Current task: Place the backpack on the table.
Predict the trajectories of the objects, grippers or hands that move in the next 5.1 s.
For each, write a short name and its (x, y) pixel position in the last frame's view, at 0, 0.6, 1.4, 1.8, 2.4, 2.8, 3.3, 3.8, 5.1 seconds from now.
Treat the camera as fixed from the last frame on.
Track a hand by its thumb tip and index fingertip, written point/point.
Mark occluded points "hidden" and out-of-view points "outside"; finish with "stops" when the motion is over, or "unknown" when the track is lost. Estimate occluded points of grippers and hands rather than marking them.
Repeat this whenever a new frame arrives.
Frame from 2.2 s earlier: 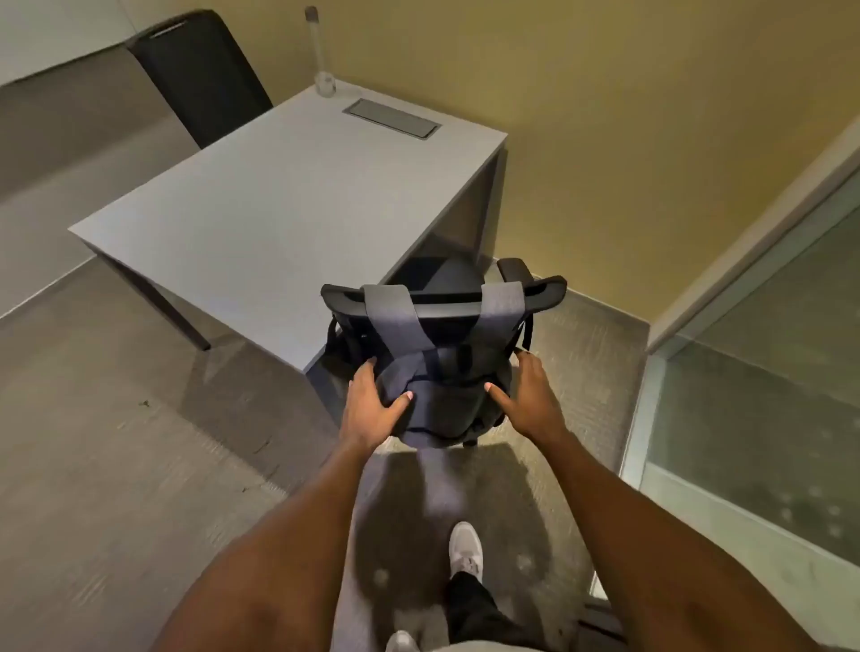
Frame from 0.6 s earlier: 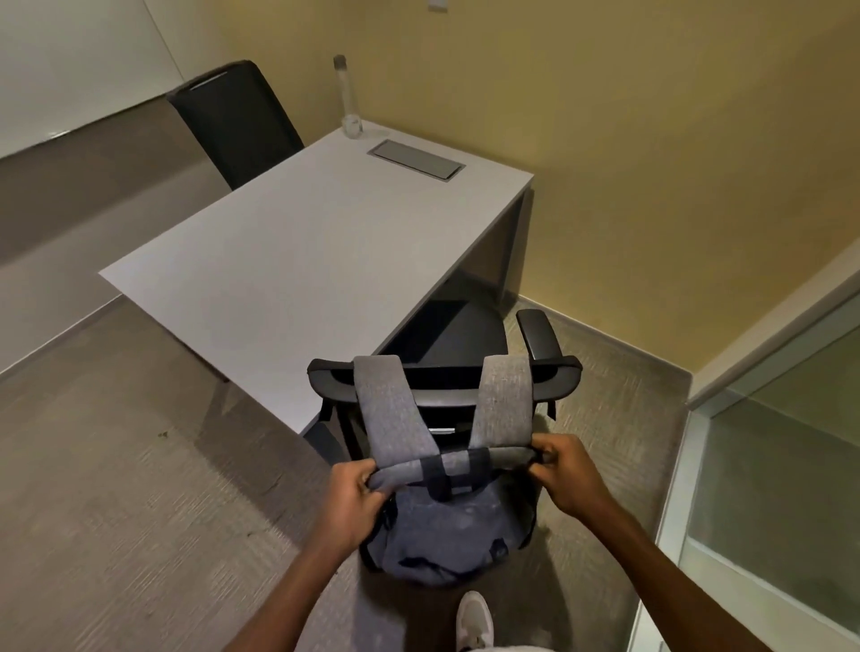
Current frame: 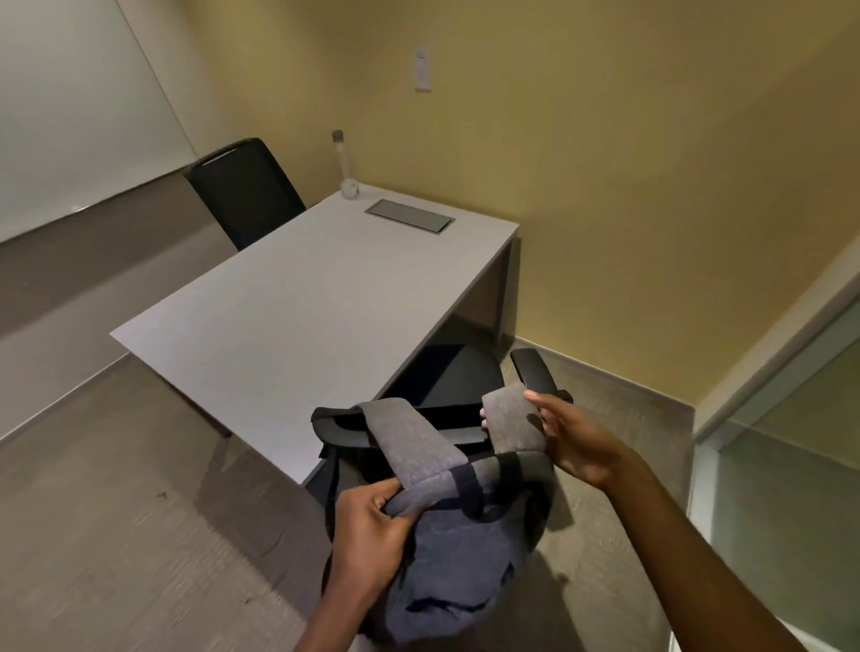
gray backpack: (457, 544) (497, 552) (446, 591) (419, 593) outside outside (637, 587) (757, 370) (506, 178)
left hand: (431, 493)/(402, 526) (458, 504)/(438, 530) (407, 540)/(398, 569) (376, 549)/(362, 574) (351, 615)/(343, 646) (435, 647)/(449, 639) (622, 498)/(633, 509) (742, 293)/(737, 289) (480, 118)/(479, 119)
right hand: (523, 392)/(500, 410) (601, 431)/(603, 416) (472, 427)/(465, 423) (377, 436)/(383, 411) (387, 520)/(386, 509) outside/(576, 622) (761, 541)/(756, 509) outside (544, 130)/(547, 130)

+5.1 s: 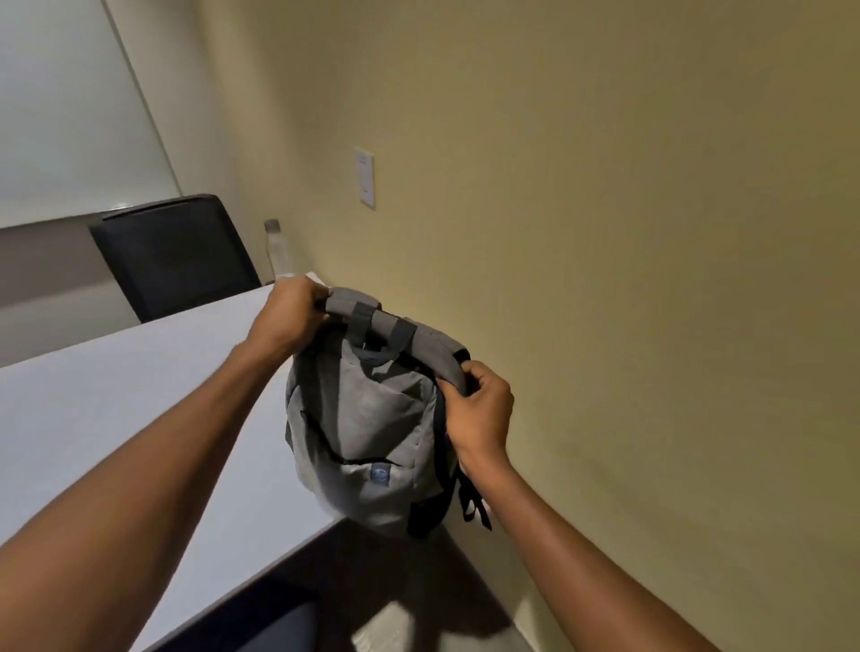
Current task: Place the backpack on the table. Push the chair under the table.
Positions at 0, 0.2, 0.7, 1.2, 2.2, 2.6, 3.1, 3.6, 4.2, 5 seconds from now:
gray backpack: (376, 417) (367, 388) (387, 371) (400, 360) (398, 368) stops
black office chair: (275, 629) (275, 629) (275, 629) (275, 629) (275, 629) (275, 629) (275, 629) (275, 629) outside outside
left hand: (329, 315)/(332, 314) (339, 287)/(335, 288) (379, 277)/(370, 257) (392, 378)/(371, 345) (380, 486)/(358, 429) outside/(370, 611) outside outside unknown
right hand: (440, 376)/(441, 382) (412, 351)/(421, 369) (435, 315)/(438, 322) (467, 313)/(480, 309) (448, 448)/(481, 416) outside outside unknown

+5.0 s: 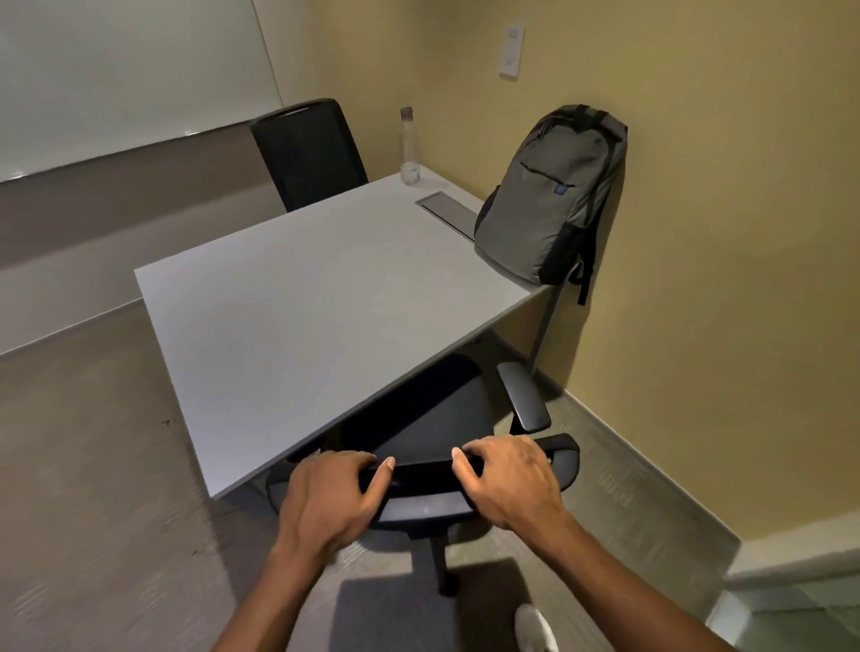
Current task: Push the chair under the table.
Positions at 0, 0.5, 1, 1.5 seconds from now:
black office chair: (423, 464) (464, 420) (478, 387) (467, 365)
left hand: (388, 457)/(376, 473) (459, 384)/(445, 420) (486, 340)/(474, 371) (476, 309)/(475, 344)
right hand: (455, 446)/(476, 469) (513, 363)/(515, 370) (528, 313)/(525, 319) (518, 281)/(515, 288)

